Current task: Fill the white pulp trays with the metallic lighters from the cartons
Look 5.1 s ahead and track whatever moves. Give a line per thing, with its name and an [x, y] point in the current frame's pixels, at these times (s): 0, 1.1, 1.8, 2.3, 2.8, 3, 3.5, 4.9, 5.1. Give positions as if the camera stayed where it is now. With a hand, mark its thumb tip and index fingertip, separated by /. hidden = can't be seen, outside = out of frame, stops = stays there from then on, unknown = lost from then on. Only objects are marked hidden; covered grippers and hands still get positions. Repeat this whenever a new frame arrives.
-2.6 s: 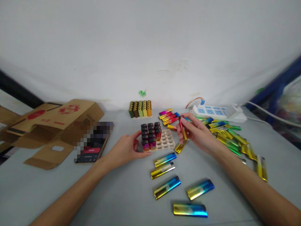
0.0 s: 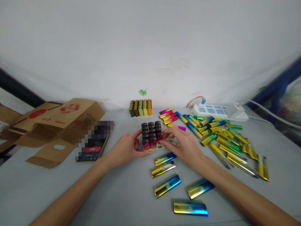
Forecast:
magenta-gold metallic lighter: [177, 127] [183, 120] [184, 127] [188, 127] [182, 124] [174, 127] [164, 140] [160, 142] [160, 142]
red-gold metallic lighter: [171, 120] [171, 120] [171, 120] [171, 120] [171, 120] [171, 120] [171, 120] [174, 125] [177, 122]
right hand: [160, 142]/[160, 137] [180, 123]/[180, 119] [181, 120]/[181, 126] [178, 124]/[188, 136] [178, 123]/[176, 124] [173, 130]/[171, 126] [165, 144]/[164, 136] [179, 128]/[174, 125] [180, 124]/[176, 117]

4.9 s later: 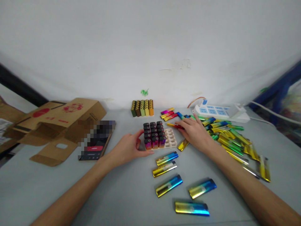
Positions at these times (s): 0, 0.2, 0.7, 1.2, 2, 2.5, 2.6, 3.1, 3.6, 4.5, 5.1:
red-gold metallic lighter: [175, 126] [178, 122] [180, 133] [180, 130] [187, 127] [177, 125] [175, 125] [170, 129] [166, 129] stops
red-gold metallic lighter: [170, 117] [170, 117] [170, 117] [170, 117] [170, 117] [170, 117] [170, 117] [170, 117] [170, 117] [177, 126] [185, 116]
right hand: [180, 128]/[175, 125] [181, 124]/[178, 118] [182, 122]/[180, 121] [179, 130]/[177, 130] [179, 126]/[190, 139] unknown

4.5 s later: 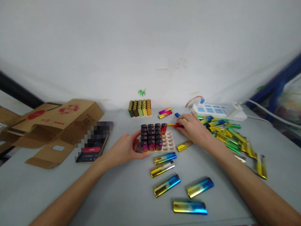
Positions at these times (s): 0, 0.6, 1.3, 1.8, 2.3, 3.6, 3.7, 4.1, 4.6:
red-gold metallic lighter: [175, 126] [183, 116] [182, 125] [182, 125] [179, 123] [164, 131] stops
right hand: [178, 125]/[175, 125] [182, 114]/[180, 114] [182, 114]/[178, 126] [180, 117]/[182, 131] [180, 115]/[173, 124] [165, 133]/[167, 133] [171, 127]/[168, 131] [169, 124]/[164, 114] [169, 116]/[163, 113]

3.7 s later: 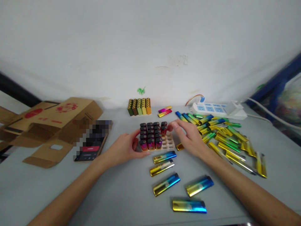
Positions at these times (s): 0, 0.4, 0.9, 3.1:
red-gold metallic lighter: [166, 113] [166, 113] [162, 115] [183, 124]
magenta-gold metallic lighter: [165, 109] [165, 109] [163, 112] [174, 127]
right hand: [171, 126]/[168, 130] [169, 123]/[164, 113] [169, 115]/[163, 112] [179, 122]/[181, 126]

